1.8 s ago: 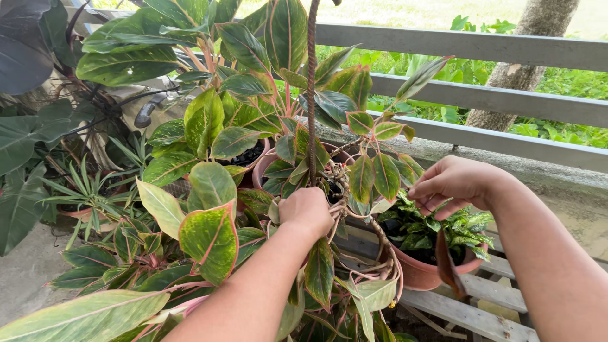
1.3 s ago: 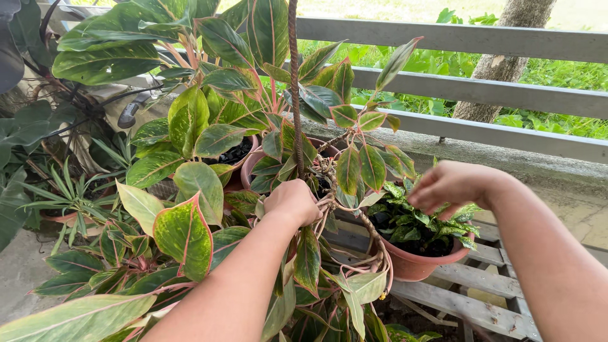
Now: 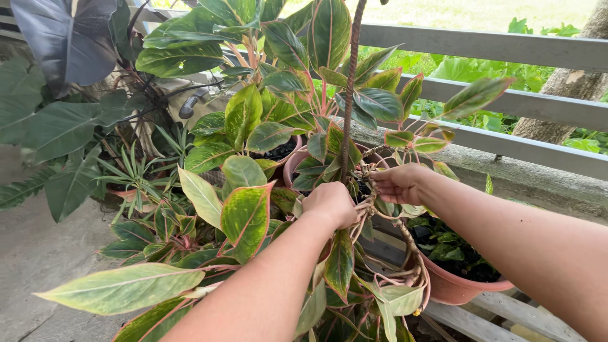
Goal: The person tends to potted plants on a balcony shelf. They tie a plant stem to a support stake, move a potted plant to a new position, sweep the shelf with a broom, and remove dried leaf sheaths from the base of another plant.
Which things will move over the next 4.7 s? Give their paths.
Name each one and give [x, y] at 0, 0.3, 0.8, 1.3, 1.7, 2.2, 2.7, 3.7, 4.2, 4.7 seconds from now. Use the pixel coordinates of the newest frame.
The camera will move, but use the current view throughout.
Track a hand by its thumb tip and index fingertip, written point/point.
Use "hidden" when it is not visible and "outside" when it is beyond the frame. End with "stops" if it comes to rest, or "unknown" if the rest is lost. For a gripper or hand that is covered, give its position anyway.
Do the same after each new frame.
left hand: [354, 219]/[352, 211] [355, 219]/[353, 211] [358, 222]/[355, 213] [358, 222]/[355, 212] [358, 223]/[355, 213] [359, 223]/[354, 213] [357, 219]/[349, 209] [365, 215]/[348, 206] [361, 179]/[356, 180] [369, 171]/[350, 184]
right hand: [370, 174]/[373, 180] [374, 173]/[376, 178] [382, 178]/[377, 179] [369, 181]/[365, 178] [368, 179]/[371, 179] [370, 182]/[378, 178] [369, 183]/[372, 178] [375, 178]/[374, 177] stops

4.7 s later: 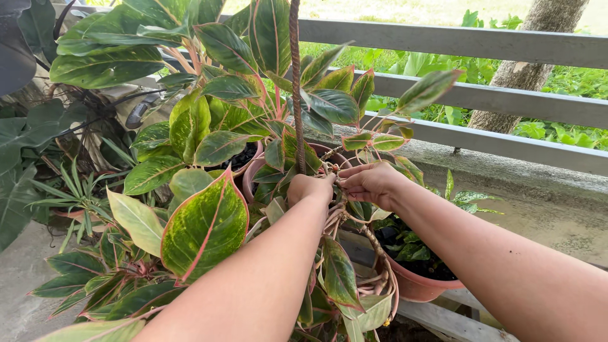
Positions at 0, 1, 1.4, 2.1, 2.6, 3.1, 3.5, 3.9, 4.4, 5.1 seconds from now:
left hand: [334, 177]/[317, 191] [361, 206]/[344, 203] [358, 217]/[344, 208] [359, 218]/[343, 212] [359, 221]/[347, 215] [359, 221]/[346, 215] [356, 218]/[344, 213] [351, 202]/[346, 200] stops
right hand: [344, 183]/[340, 175] [348, 175]/[343, 174] [344, 169]/[341, 166] [349, 168]/[349, 168] [343, 176]/[346, 174] [338, 174]/[344, 176] [365, 170]/[369, 171] [367, 154]/[369, 160] [337, 168]/[338, 175] [341, 167]/[344, 185]

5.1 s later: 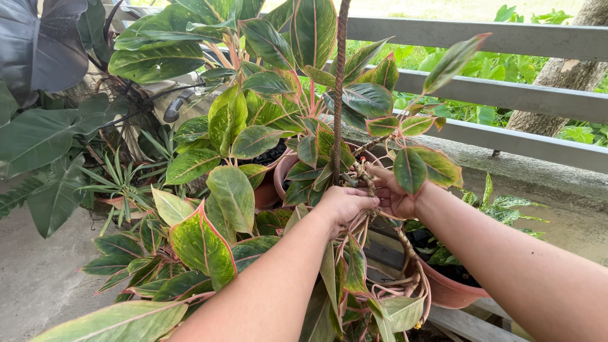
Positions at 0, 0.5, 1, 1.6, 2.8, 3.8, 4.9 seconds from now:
left hand: [378, 203]/[374, 200] [379, 204]/[376, 202] [379, 204]/[375, 202] [379, 204]/[375, 202] [382, 206]/[375, 205] [380, 189]/[379, 194] [361, 182]/[360, 179]
right hand: [368, 166]/[371, 184] [378, 183]/[374, 180] [378, 181]/[379, 183] [380, 190]/[377, 188] [377, 165]/[378, 167] [377, 171]/[378, 176] [384, 183]/[383, 183]

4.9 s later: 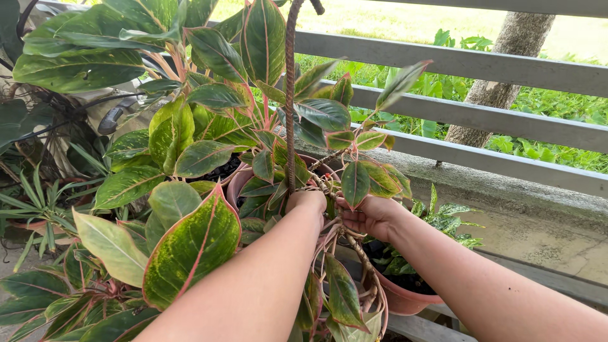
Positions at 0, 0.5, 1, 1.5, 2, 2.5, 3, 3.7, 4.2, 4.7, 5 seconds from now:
left hand: [320, 197]/[319, 194] [322, 195]/[321, 193] [321, 210]/[317, 211] [329, 197]/[324, 198] [324, 184]/[317, 190] [329, 185]/[313, 189] [334, 192]/[331, 191] [326, 196]/[327, 199] [340, 183]/[339, 185] [338, 172]/[343, 173] [351, 179]/[353, 171]
right hand: [341, 198]/[341, 198] [341, 196]/[341, 196] [342, 195]/[341, 195] [342, 195]/[343, 196] [343, 194]/[342, 199] [339, 197]/[341, 203] [348, 194]/[347, 194] [312, 174]/[317, 165] [311, 172]/[317, 163] [335, 139]/[319, 143] [342, 138]/[323, 147]

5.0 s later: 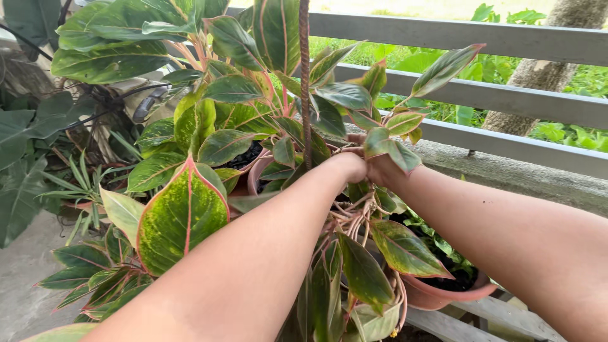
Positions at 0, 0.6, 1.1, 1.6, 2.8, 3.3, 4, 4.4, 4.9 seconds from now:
left hand: [372, 169]/[374, 160] [355, 160]/[363, 166] [360, 173]/[363, 177] [361, 177]/[361, 179] [362, 180]/[357, 187] [361, 179]/[358, 184] [350, 177]/[352, 184] [357, 158]/[356, 167] [372, 181]/[367, 182]
right hand: [363, 126]/[344, 135] [368, 125]/[352, 144] [375, 107]/[368, 114] [361, 126]/[355, 132] [333, 160]/[332, 162] [345, 150]/[350, 160] [353, 146]/[351, 157] [373, 160]/[370, 172] [391, 164]/[386, 159]

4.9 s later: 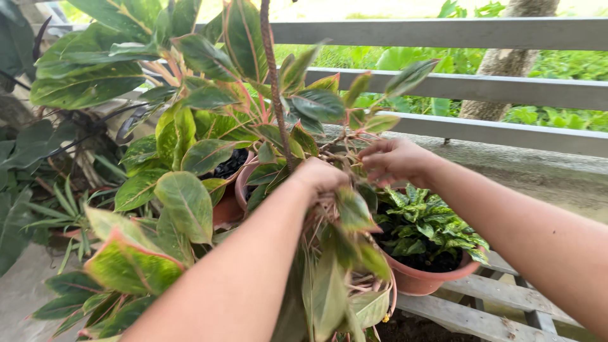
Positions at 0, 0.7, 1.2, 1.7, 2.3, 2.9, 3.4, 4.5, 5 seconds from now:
pink-edged aglaonema plant: [323, 185] [330, 170] [328, 172] [328, 188] [329, 190] [331, 185] [340, 181] [357, 180] [361, 180]
left hand: [351, 181]/[347, 182] [339, 162]/[340, 163] [343, 163]/[345, 164] [342, 193]/[336, 188] [344, 193]/[336, 186] [345, 183]/[341, 179] [359, 157]/[363, 156] [396, 154]/[397, 146] [411, 143]/[412, 143]
right hand: [366, 163]/[362, 158] [358, 163]/[356, 153] [356, 170]/[358, 173] [375, 220]/[369, 219] [358, 209]/[361, 207] [358, 202]/[358, 208] [393, 200]/[374, 197] [423, 180]/[413, 184] [425, 176]/[419, 177]

